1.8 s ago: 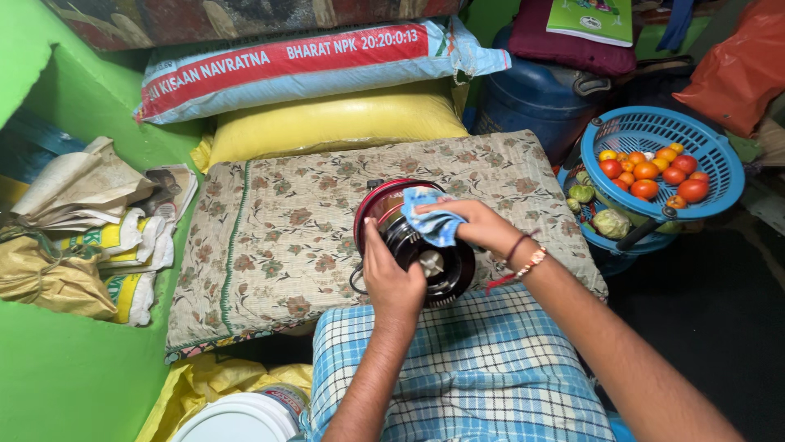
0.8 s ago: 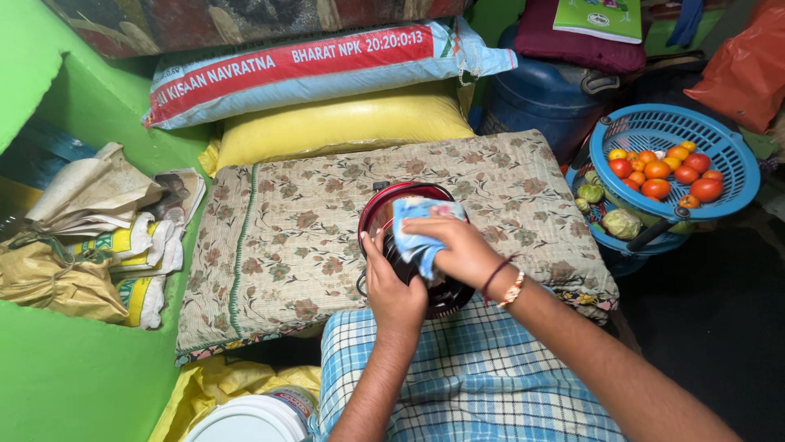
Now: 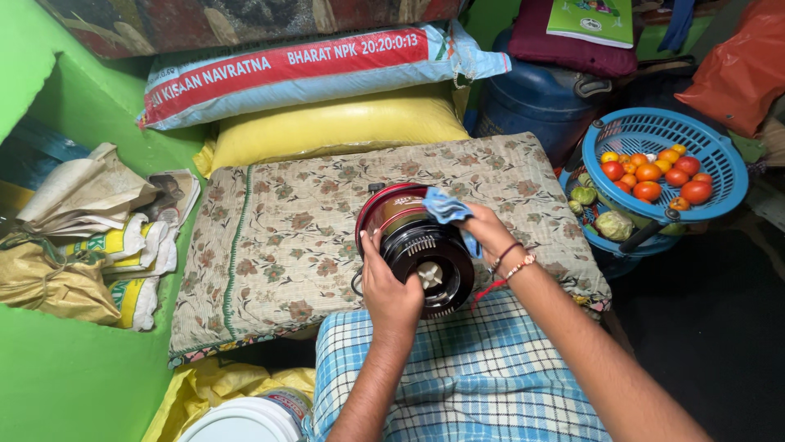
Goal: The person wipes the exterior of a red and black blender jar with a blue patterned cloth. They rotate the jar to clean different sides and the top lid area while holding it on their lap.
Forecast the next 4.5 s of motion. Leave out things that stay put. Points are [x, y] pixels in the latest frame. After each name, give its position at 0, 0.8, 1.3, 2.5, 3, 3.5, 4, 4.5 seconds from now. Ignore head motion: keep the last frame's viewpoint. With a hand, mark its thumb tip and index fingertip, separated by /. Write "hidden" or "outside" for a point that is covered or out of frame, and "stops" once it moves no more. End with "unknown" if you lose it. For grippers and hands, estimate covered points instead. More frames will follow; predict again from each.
blue floral cloth: [451, 214] [432, 220] [398, 243] [408, 227] [398, 221] [418, 196] [413, 229] [392, 207]
left hand: [406, 275]/[360, 230] [406, 281]/[358, 237] [416, 283]/[363, 247] [409, 297]/[379, 248] [410, 294]/[384, 245] [406, 294]/[376, 243] [406, 297]/[370, 248] [408, 298]/[370, 249]
right hand: [449, 217]/[439, 208] [452, 241]/[423, 216] [406, 264]/[380, 251] [426, 242]/[391, 230] [400, 234]/[386, 225] [423, 210]/[417, 205] [429, 252]/[402, 234] [394, 221]/[393, 218]

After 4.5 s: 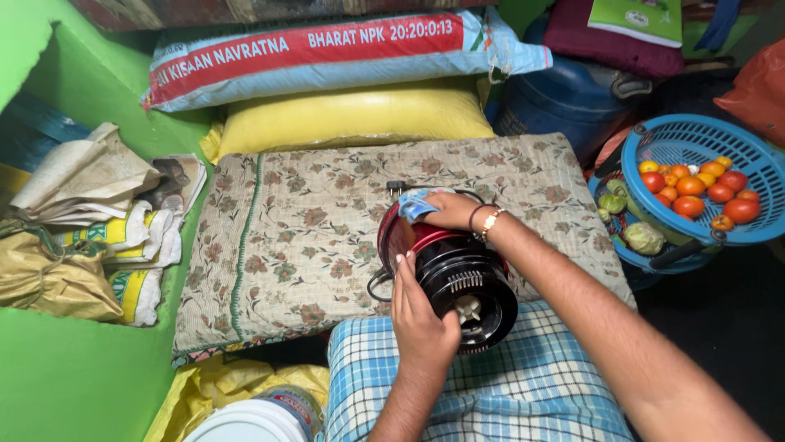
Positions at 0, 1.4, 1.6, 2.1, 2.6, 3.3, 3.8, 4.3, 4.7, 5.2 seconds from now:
blue floral cloth: [416, 204] [453, 193] [472, 206] [438, 252] [414, 220] [486, 232] [433, 250] [421, 215] [485, 214] [449, 260]
right hand: [417, 220]/[415, 216] [451, 207]/[446, 204] [471, 217]/[464, 217] [454, 283]/[421, 254] [420, 226]/[412, 219] [489, 251]/[476, 230] [449, 278]/[417, 251] [425, 222]/[416, 216] [479, 217]/[472, 218] [471, 293]/[431, 260]

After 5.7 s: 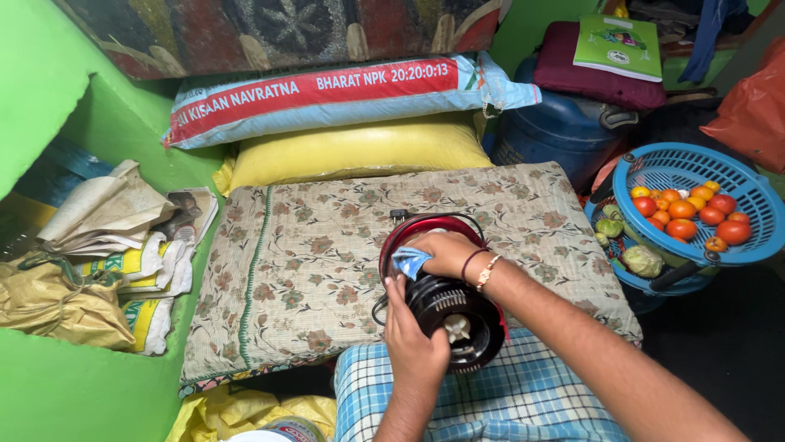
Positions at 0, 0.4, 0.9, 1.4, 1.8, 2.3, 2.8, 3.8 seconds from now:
red and black blender base: [443, 293] [444, 294] [446, 284] [434, 271] [429, 255] [427, 249] [425, 249] [417, 238]
blue floral cloth: [410, 260] [440, 228] [516, 278] [537, 297] [538, 307] [547, 306] [545, 304] [522, 328]
left hand: [431, 327]/[387, 278] [431, 333]/[394, 278] [436, 316]/[391, 267] [414, 260]/[367, 234] [414, 231]/[375, 210] [414, 219]/[378, 197] [409, 215]/[375, 197] [491, 312]/[481, 282]
right hand: [419, 264]/[403, 255] [440, 234]/[433, 228] [522, 261]/[507, 258] [566, 271]/[539, 265] [562, 284]/[537, 273] [571, 286]/[547, 271] [570, 280]/[546, 268] [533, 300]/[504, 297]

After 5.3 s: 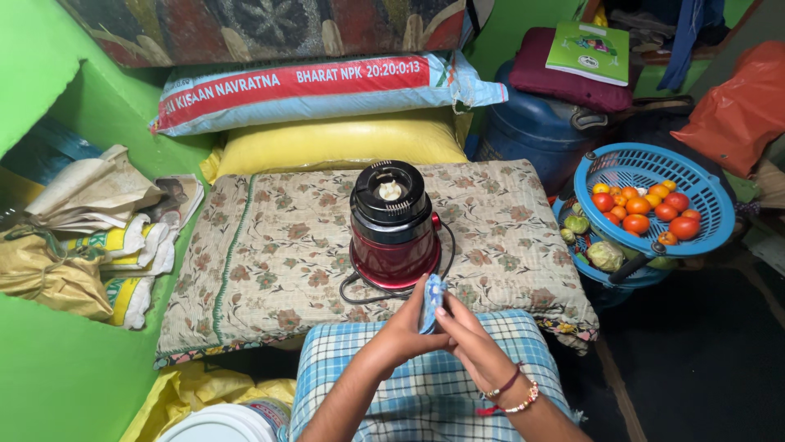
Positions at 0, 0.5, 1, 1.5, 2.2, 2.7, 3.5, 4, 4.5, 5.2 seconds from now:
red and black blender base: [394, 226] [394, 226] [394, 226] [394, 233] [396, 243] [391, 241] [394, 242] [399, 245] stops
blue floral cloth: [432, 302] [331, 236] [332, 235] [349, 242] [349, 238] [385, 271] [386, 270] [371, 254] [368, 245] [368, 254]
left hand: [452, 336]/[429, 275] [340, 245]/[312, 225] [339, 257]/[313, 224] [358, 270]/[328, 226] [352, 274]/[326, 225] [379, 307]/[374, 257] [383, 305]/[377, 259] [364, 289]/[364, 234] [361, 280]/[351, 226] [358, 279]/[365, 233]
right hand: [441, 310]/[428, 293] [446, 298]/[441, 283] [415, 219]/[408, 204] [371, 182]/[368, 161] [382, 216]/[379, 183] [389, 217]/[388, 185] [395, 225]/[394, 191] [395, 230]/[394, 195] [397, 241]/[395, 204] [399, 246]/[397, 208]

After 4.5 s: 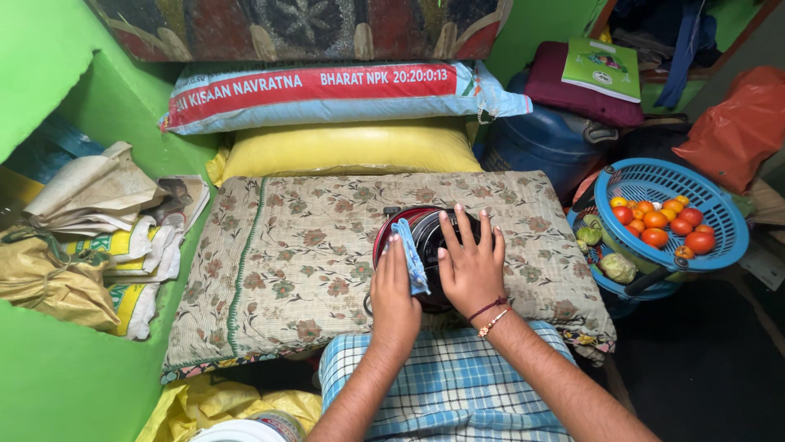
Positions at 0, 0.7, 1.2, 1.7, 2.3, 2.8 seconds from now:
blue floral cloth: [411, 255] [413, 265] [402, 255] [425, 279] [419, 287] [411, 264]
left hand: [402, 292]/[395, 236] [399, 290]/[412, 244] [396, 294]/[398, 235] [420, 313]/[420, 264] [405, 300]/[428, 285] [396, 298]/[411, 244]
right hand: [443, 252]/[442, 214] [444, 257]/[443, 218] [435, 263]/[431, 225] [448, 235]/[447, 200] [444, 235]/[443, 199] [447, 242]/[446, 205]

